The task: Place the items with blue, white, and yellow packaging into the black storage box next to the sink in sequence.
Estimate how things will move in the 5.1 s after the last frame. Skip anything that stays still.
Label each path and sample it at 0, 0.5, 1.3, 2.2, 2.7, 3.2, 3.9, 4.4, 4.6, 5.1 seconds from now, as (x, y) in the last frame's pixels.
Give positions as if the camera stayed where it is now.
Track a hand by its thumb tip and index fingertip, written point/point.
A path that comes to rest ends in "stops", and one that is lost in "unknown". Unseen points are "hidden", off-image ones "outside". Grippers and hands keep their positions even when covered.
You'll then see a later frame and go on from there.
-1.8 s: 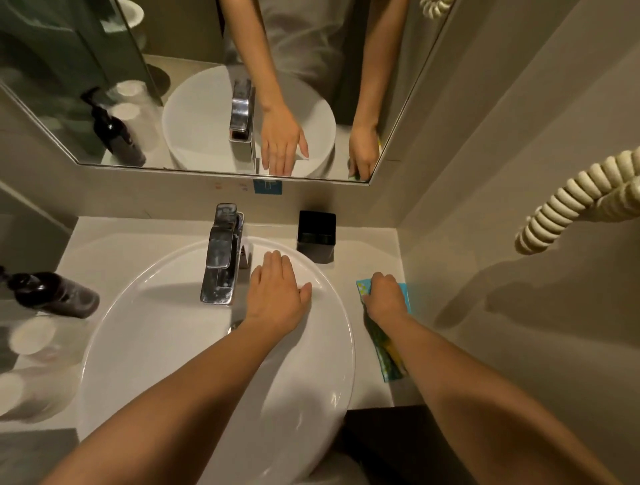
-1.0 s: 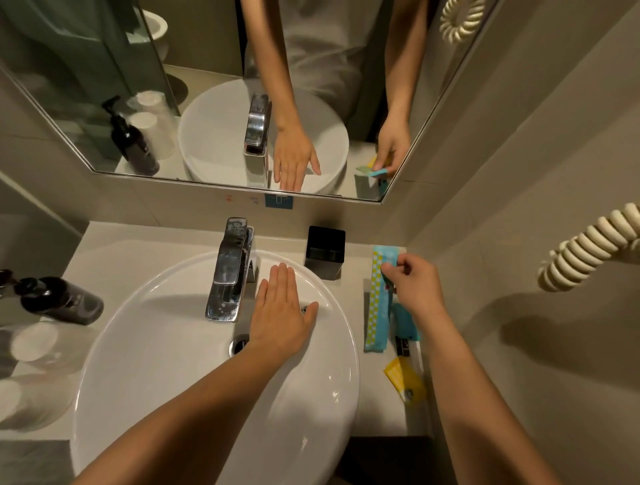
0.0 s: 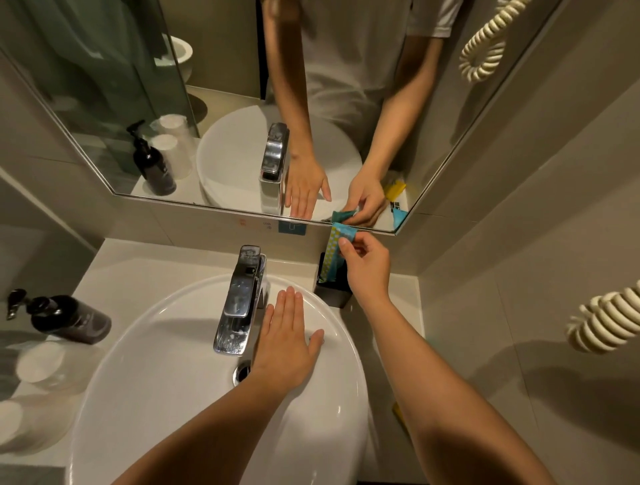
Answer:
white packet with black label: hidden hidden hidden (404, 380) (386, 337) (389, 335) (373, 271) (355, 240) (353, 235) (345, 249)
right hand: (344, 238)/(343, 235) (341, 239)/(340, 233) (403, 353)/(403, 352) (405, 337)/(402, 340) (391, 293)/(392, 301) (388, 312)/(387, 320) (380, 257)/(377, 257) (364, 230)/(361, 230) (365, 225)/(362, 226) (359, 245)/(356, 248)

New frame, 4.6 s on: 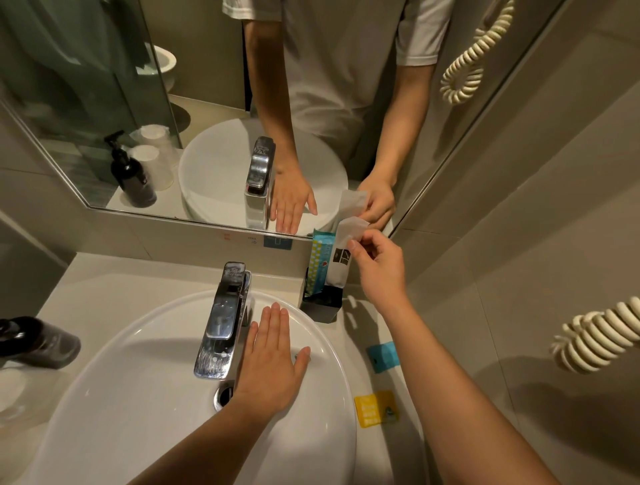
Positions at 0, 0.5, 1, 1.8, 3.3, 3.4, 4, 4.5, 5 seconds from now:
white packet with black label: (343, 254) (335, 268) (331, 272) stops
small blue sachet: (384, 356) (384, 356) (384, 356) (380, 360) (353, 280) (342, 275) (325, 290) stops
right hand: (352, 240)/(350, 242) (346, 260)/(344, 263) (342, 264)/(337, 259) (382, 326)/(389, 322) (377, 280)/(369, 274) (363, 274)/(357, 270) (339, 286)/(334, 282) stops

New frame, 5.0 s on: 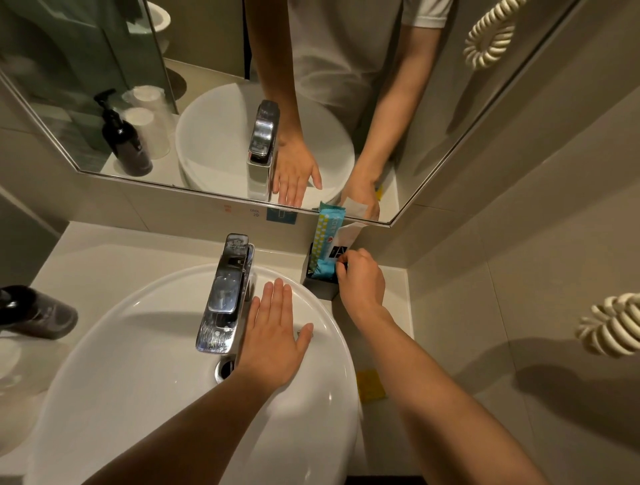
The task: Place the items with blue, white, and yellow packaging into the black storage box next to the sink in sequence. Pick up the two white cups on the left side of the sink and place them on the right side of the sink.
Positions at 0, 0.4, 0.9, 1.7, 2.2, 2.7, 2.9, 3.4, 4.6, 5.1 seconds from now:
small yellow sachet: (371, 386) (371, 386) (377, 385) (381, 304) (337, 256) (330, 270) (328, 271) stops
left hand: (309, 320)/(284, 282) (309, 321)/(284, 283) (309, 322)/(283, 283) (309, 322)/(283, 283) (309, 321)/(282, 282) (310, 320)/(283, 282) (310, 319)/(283, 281) (310, 320)/(283, 282) (349, 356)/(339, 285) outside/(264, 419)
right hand: (341, 261)/(342, 261) (362, 283)/(367, 281) (380, 380)/(405, 383) (404, 305)/(397, 305) (357, 250)/(351, 253) (340, 262)/(339, 265) (342, 265)/(340, 269) (341, 265)/(340, 269) (354, 362)/(388, 290) outside/(335, 413)

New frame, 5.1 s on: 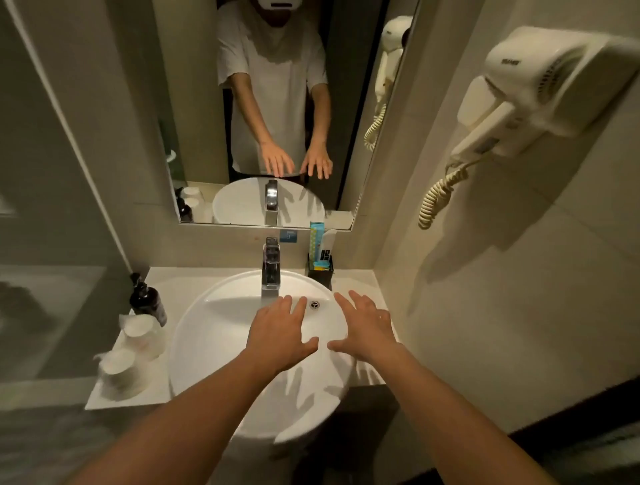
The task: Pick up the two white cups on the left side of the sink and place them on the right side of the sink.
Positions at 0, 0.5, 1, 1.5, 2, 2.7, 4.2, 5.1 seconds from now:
white wrapped cup: (122, 372) (122, 372) (122, 372) (122, 372) (118, 362) (122, 368) (346, 292) (366, 261)
left hand: (320, 334)/(305, 295) (226, 357)/(199, 320) (161, 369)/(126, 367) (123, 380)/(102, 386) (120, 356)/(96, 359) (128, 373)/(109, 360) (353, 303)/(347, 277) (368, 270)/(367, 261)
right hand: (326, 341)/(337, 291) (243, 366)/(249, 315) (192, 357)/(189, 319) (161, 354)/(146, 331) (136, 355)/(123, 336) (124, 377)/(114, 358) (349, 305)/(339, 276) (367, 276)/(365, 259)

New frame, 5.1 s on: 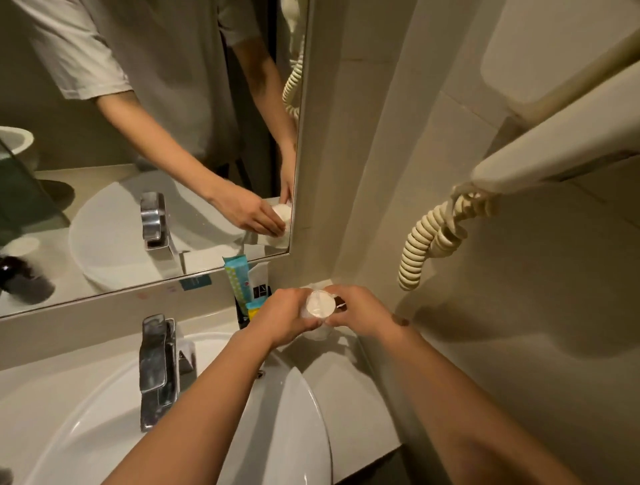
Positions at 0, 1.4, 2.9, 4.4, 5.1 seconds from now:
left hand: (323, 323)/(320, 302) (315, 302)/(313, 292) outside/(197, 464) outside outside
right hand: (324, 327)/(317, 297) (322, 311)/(316, 290) outside/(264, 438) outside outside

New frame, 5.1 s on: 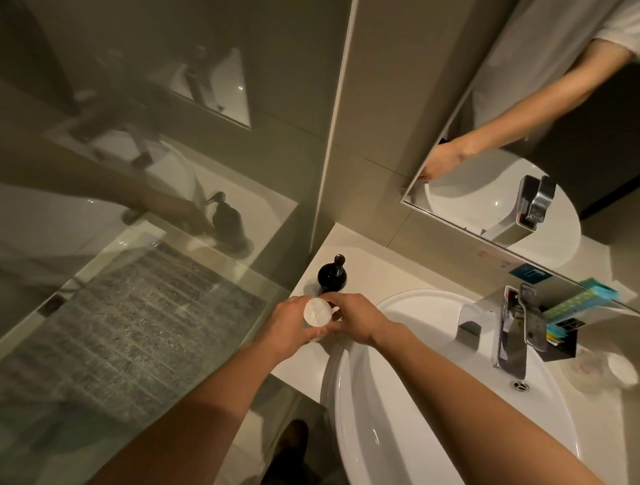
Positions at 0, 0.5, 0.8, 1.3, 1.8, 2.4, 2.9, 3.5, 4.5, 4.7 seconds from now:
white wrapped cup: (318, 314) (317, 321) (372, 351) outside outside outside outside (630, 417) (624, 411) (624, 414)
left hand: (327, 329)/(314, 298) (325, 340)/(316, 305) (368, 369)/(374, 329) outside outside outside outside outside/(624, 408) (629, 433)/(619, 399) (617, 429)/(609, 393)
right hand: (316, 331)/(315, 302) (317, 342)/(316, 309) (369, 370)/(371, 324) outside/(616, 484) outside outside (630, 448)/(637, 419) (617, 433)/(622, 404) (620, 431)/(632, 408) (629, 440)/outside

